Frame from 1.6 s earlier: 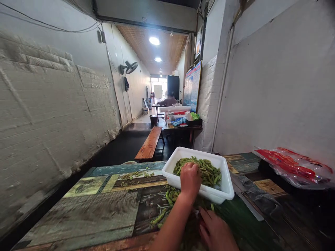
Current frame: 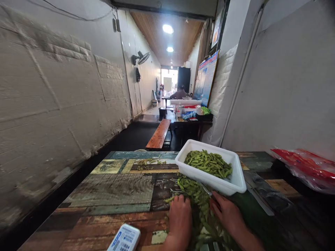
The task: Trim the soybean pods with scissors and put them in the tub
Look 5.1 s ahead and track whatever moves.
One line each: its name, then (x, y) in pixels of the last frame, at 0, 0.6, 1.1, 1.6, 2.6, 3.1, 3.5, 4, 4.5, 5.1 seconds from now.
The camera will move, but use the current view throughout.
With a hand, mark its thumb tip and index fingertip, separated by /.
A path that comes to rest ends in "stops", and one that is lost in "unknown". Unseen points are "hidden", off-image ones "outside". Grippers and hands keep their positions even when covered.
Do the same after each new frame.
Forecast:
red-handled scissors: (211, 196) (209, 202) (214, 207) (209, 212) (207, 212) (207, 209) (211, 211) (209, 213) (209, 201) (213, 207)
green soybean pod: hidden hidden (193, 196) (194, 199) (194, 199) (196, 199) (197, 202) (199, 203) (172, 183) hidden
left hand: (184, 205)/(188, 203) (185, 196)/(187, 188) (195, 191)/(193, 191) (200, 198)/(199, 201) (200, 197)/(196, 199) (202, 196)/(197, 195) (200, 195)/(195, 195) (203, 198)/(198, 199) (181, 190)/(177, 187) (176, 185)/(175, 181)
right hand: (213, 201)/(210, 193) (212, 206)/(208, 200) (207, 208)/(207, 199) (203, 218)/(204, 208) (202, 216)/(205, 212) (203, 214)/(206, 213) (205, 211)/(207, 208) (203, 214)/(210, 222) (212, 201)/(213, 202) (220, 210)/(217, 208)

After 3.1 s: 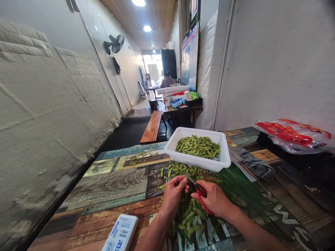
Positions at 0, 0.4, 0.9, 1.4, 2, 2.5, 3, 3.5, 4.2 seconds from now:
red-handled scissors: (197, 188) (201, 190) (199, 191) (201, 181) (204, 186) (203, 181) (203, 180) (199, 175) (197, 186)
green soybean pod: (185, 182) (187, 184) (188, 185) (163, 172) hidden hidden hidden hidden hidden
left hand: (189, 179)/(188, 178) (188, 178)/(185, 178) (191, 180)/(188, 182) (171, 177)/(168, 175) (167, 174)/(167, 170) (175, 178)/(178, 176) (178, 188)/(180, 186) (186, 177)/(186, 178) (185, 177)/(186, 178)
right hand: (193, 193)/(197, 192) (194, 191)/(197, 188) (193, 193)/(201, 199) (203, 180)/(204, 181) (210, 187)/(207, 185) (207, 184)/(206, 182) (209, 183)/(204, 177) (204, 180)/(200, 170) (190, 189)/(195, 190)

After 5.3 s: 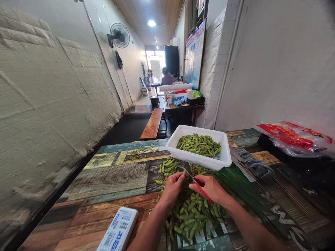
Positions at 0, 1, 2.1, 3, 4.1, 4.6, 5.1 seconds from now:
red-handled scissors: (195, 182) (203, 179) (203, 183) (198, 184) (196, 181) (196, 181) (200, 174)
left hand: (188, 174)/(189, 178) (187, 177)/(188, 177) (187, 173)/(184, 177) (190, 177)/(187, 180) (186, 172)/(180, 179) (186, 173)/(180, 180) (185, 172)/(180, 176)
right hand: (190, 185)/(197, 189) (200, 180)/(202, 178) (195, 180)/(203, 186) (191, 185)/(203, 192) (190, 184)/(198, 190) (190, 183)/(200, 190) (200, 177)/(198, 172)

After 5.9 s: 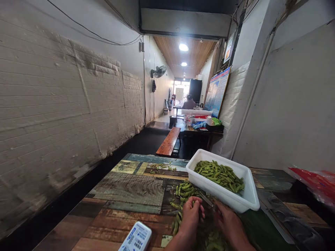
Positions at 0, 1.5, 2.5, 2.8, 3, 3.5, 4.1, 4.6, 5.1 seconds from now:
red-handled scissors: (212, 204) (217, 213) (216, 215) (214, 214) (214, 215) (213, 211) (218, 211) stops
green soybean pod: hidden (202, 201) (202, 204) (203, 202) (204, 207) (194, 202) hidden hidden hidden
left hand: (202, 197)/(201, 202) (205, 199)/(202, 205) (205, 199)/(200, 203) (206, 200)/(202, 207) (208, 202)/(204, 209) (194, 201)/(192, 199) (211, 207)/(206, 206) (205, 205)/(201, 199) (206, 204)/(202, 198)
right hand: (218, 215)/(212, 205) (213, 212)/(214, 224) (211, 213)/(214, 225) (210, 217)/(213, 228) (209, 216)/(216, 230) (217, 217)/(210, 204) (212, 215)/(211, 203) stops

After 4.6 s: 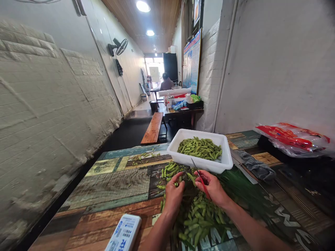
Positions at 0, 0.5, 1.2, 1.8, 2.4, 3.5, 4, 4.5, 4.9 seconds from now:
red-handled scissors: (200, 178) (200, 178) (197, 184) (199, 188) (200, 182) stops
green soybean pod: (191, 177) (191, 177) (184, 180) (185, 184) hidden hidden hidden hidden hidden
left hand: (188, 179)/(185, 174) (188, 177)/(185, 173) (188, 180)/(190, 182) (190, 184)/(193, 189) (184, 179)/(181, 179) (190, 177)/(189, 178) (191, 179)/(189, 188) (188, 176)/(188, 178) (190, 177)/(188, 179)
right hand: (195, 184)/(194, 174) (195, 183)/(193, 175) (193, 192)/(193, 183) (195, 194)/(202, 194) (194, 184)/(198, 184) (192, 187)/(195, 188) (193, 185)/(194, 179) (193, 186)/(194, 189) (194, 184)/(194, 188)

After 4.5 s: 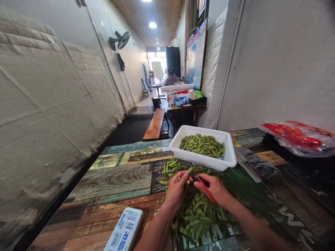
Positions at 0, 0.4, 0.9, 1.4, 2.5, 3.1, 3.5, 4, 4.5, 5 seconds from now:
red-handled scissors: (202, 183) (202, 181) (204, 178) (206, 176) (202, 178) (201, 184) (198, 182) (199, 179) stops
green soybean pod: (189, 172) (191, 173) (191, 172) (178, 183) hidden hidden hidden hidden hidden hidden
left hand: (191, 172)/(190, 175) (193, 174)/(190, 175) (192, 174)/(189, 174) (180, 167)/(176, 169) (187, 179)/(188, 181) (191, 178)/(193, 178) (189, 178)/(190, 179) (191, 177)/(184, 178) (192, 177)/(191, 181) (193, 179)/(194, 188)
right hand: (195, 183)/(196, 185) (196, 181)/(196, 185) (199, 179)/(204, 184) (209, 178)/(204, 171) (200, 182)/(200, 176) (195, 188)/(205, 191) (195, 188)/(203, 192) (194, 183)/(199, 186) (194, 184)/(195, 186) (195, 181)/(196, 186)

